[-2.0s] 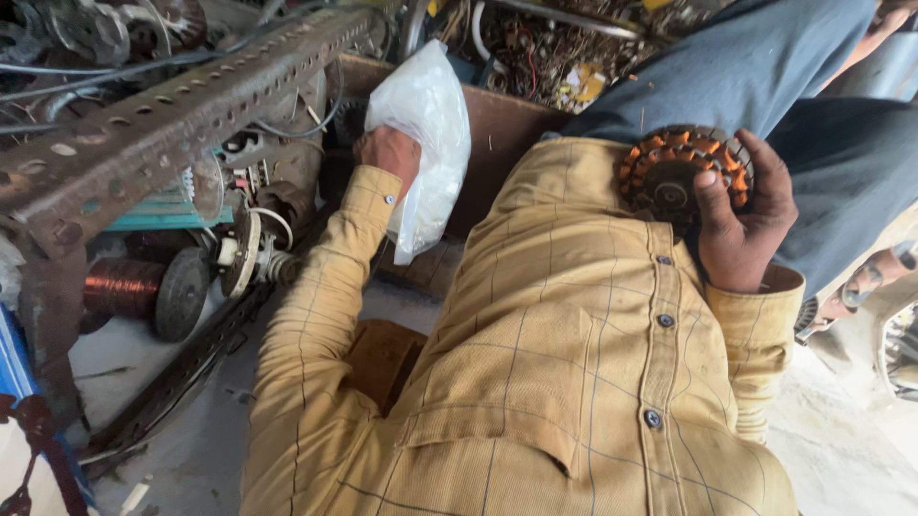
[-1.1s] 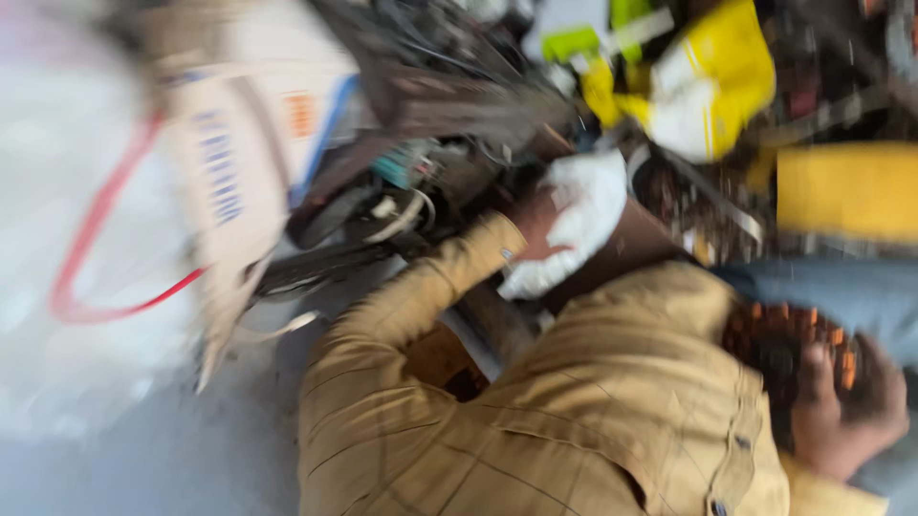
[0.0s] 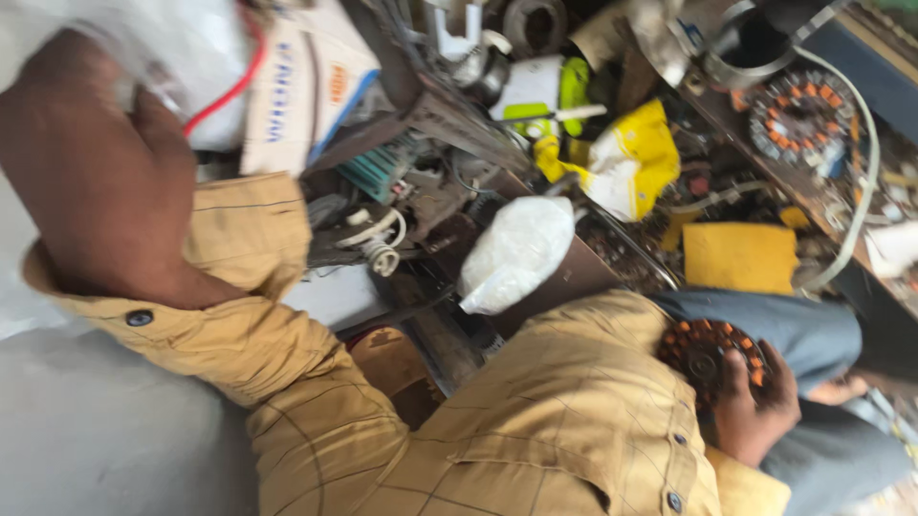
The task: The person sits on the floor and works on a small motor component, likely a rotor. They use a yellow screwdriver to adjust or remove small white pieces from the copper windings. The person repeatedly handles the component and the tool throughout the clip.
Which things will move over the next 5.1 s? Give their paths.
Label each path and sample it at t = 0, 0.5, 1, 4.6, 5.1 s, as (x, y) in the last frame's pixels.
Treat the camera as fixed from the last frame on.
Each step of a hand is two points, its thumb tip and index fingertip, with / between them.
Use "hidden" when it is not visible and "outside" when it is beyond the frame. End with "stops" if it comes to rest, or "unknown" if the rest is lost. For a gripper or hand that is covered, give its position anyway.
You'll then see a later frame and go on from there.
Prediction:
copper-wound motor stator with shaft: (710, 361) (683, 344) (681, 340) hidden hidden
right hand: (734, 355)/(758, 345) (702, 343)/(729, 329) (696, 337)/(719, 324) unknown

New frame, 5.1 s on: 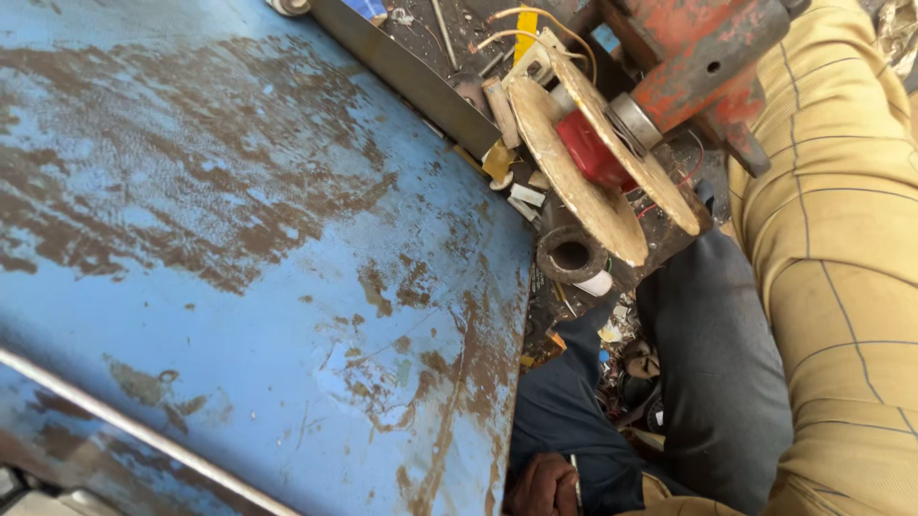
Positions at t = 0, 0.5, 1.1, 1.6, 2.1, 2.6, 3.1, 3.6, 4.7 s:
left hand: (569, 459)/(567, 466) outside/(551, 508) outside outside outside outside outside outside outside

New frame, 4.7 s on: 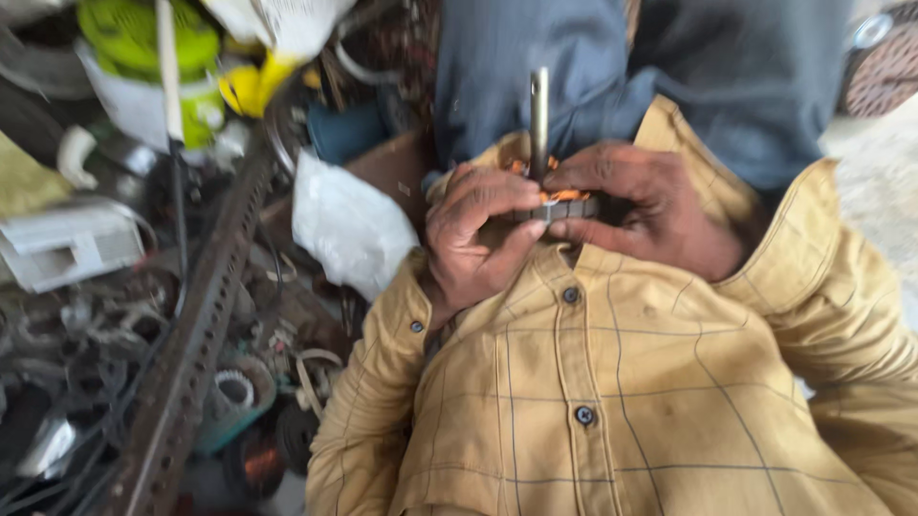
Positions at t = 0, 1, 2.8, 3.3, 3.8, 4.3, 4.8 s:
copper-wound motor stator with shaft: (541, 205) (543, 163) (531, 165) (535, 140) (544, 141) (546, 183) (572, 114)
small white insulation piece: (545, 199) hidden hidden (507, 142) (526, 120) hidden hidden
left hand: (537, 220)/(530, 200) (516, 177)/(542, 158) unknown
right hand: (557, 233)/(552, 181) (554, 180)/(550, 131) (561, 186)/(553, 128) (565, 159)/(551, 119) (572, 150)/(571, 94) (563, 205)/(559, 156) (598, 140)/(578, 92)

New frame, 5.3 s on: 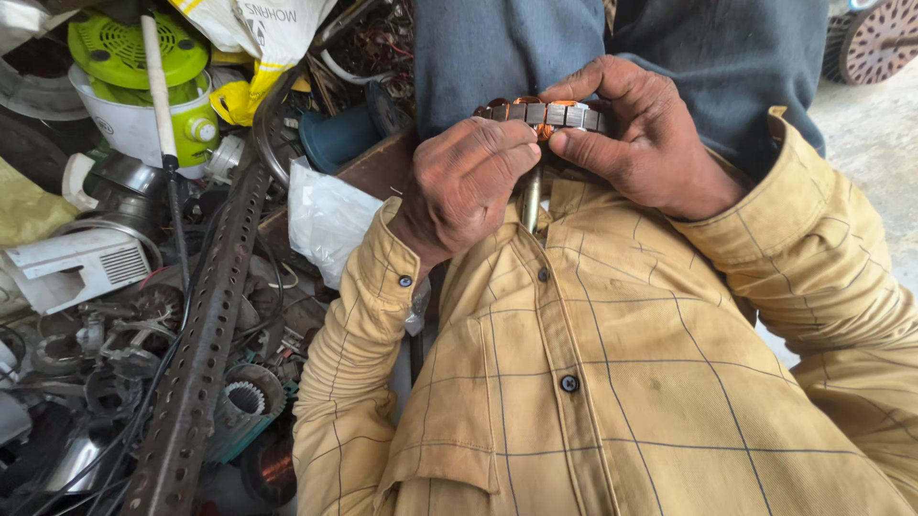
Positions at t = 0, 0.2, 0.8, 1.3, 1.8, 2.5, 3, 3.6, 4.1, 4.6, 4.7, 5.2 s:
left hand: (514, 161)/(531, 149) (516, 164)/(532, 150) (528, 167)/(535, 143) (514, 156)/(537, 146) (547, 166)/(549, 135) (538, 122)/(535, 102) (521, 133)/(509, 83) (529, 136)/(531, 97) (538, 141)/(540, 94) outside outside outside
right hand: (558, 146)/(552, 113) (559, 144)/(555, 111) (557, 151)/(555, 117) (555, 154)/(555, 116) (553, 154)/(552, 116) (556, 132)/(559, 107) (550, 135)/(553, 95) (558, 140)/(551, 101) (557, 140)/(554, 100) (557, 147)/(554, 92) (559, 147)/(560, 92) (559, 149)/(558, 85)

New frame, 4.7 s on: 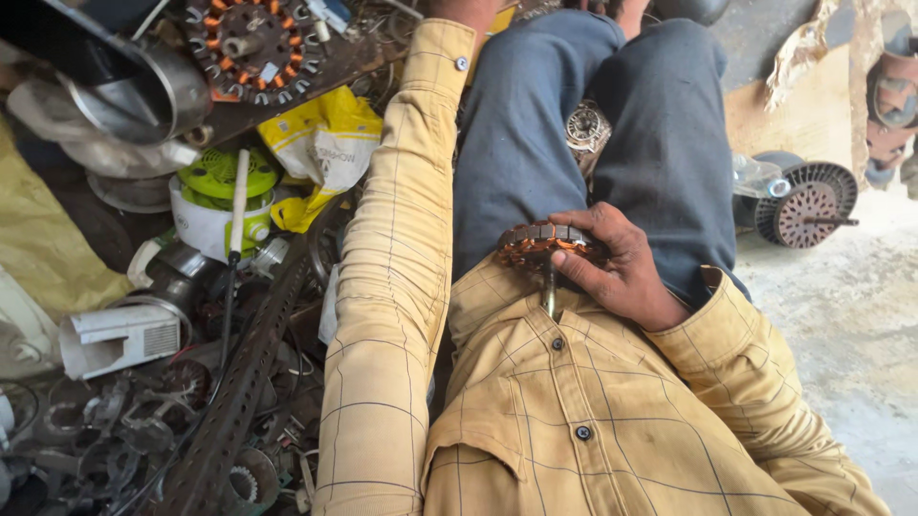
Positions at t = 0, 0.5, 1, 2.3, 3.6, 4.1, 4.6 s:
copper-wound motor stator with shaft: (548, 244) (547, 240) (566, 249) (557, 242) (550, 228) (549, 230) (556, 236)
small white insulation piece: hidden hidden (625, 199) (611, 168) (549, 235) (557, 247) hidden
left hand: (472, 12)/(461, 1) (550, 88)/(549, 76) (621, 196)/(619, 190) (604, 171)/(604, 163) (540, 258)/(546, 240) (536, 252)/(547, 245) unknown
right hand: (555, 258)/(556, 222) (555, 260)/(554, 217) (618, 205)/(629, 197) (579, 218)/(569, 221) (561, 243)/(560, 219) (560, 247)/(559, 222) (569, 243)/(572, 226)

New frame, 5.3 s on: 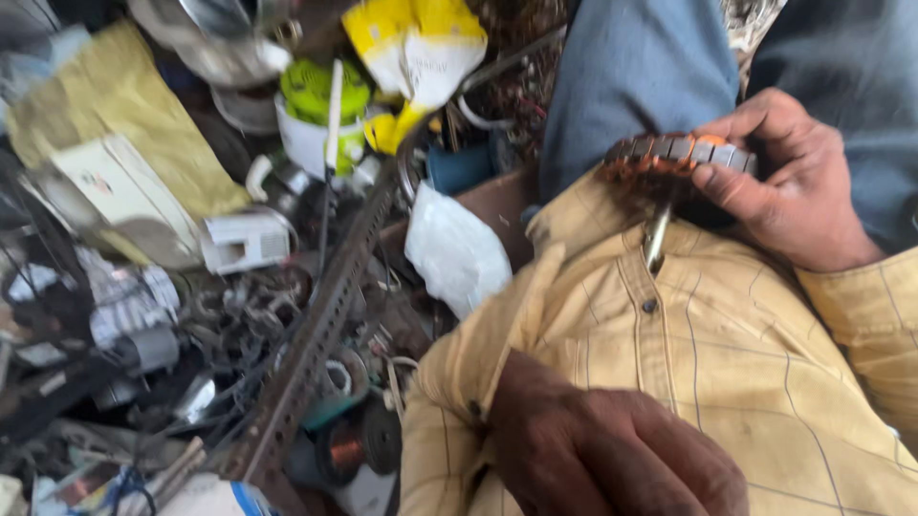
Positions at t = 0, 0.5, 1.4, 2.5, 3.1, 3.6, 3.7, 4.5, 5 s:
copper-wound motor stator with shaft: (678, 156) (694, 159) (685, 154) (684, 154) (685, 145) (700, 143) (701, 146) (691, 144) (691, 148)
small white insulation piece: hidden (670, 182) (682, 167) (686, 166) (691, 187) (690, 176) (690, 174) (688, 157) (685, 162)
left hand: outside (652, 229)/(659, 210) (663, 177)/(676, 168) (674, 178)/(670, 117) (674, 197)/(683, 180) (657, 164)/(683, 146) (661, 166)/(686, 149) (674, 167)/(682, 153) (655, 170)/(681, 164)
right hand: (701, 180)/(716, 157) (701, 180)/(707, 146) (692, 180)/(698, 141) (696, 183)/(707, 143) (714, 170)/(713, 142) (713, 165)/(718, 134) (708, 164)/(722, 139) (695, 168)/(717, 140) (694, 169)/(714, 145)

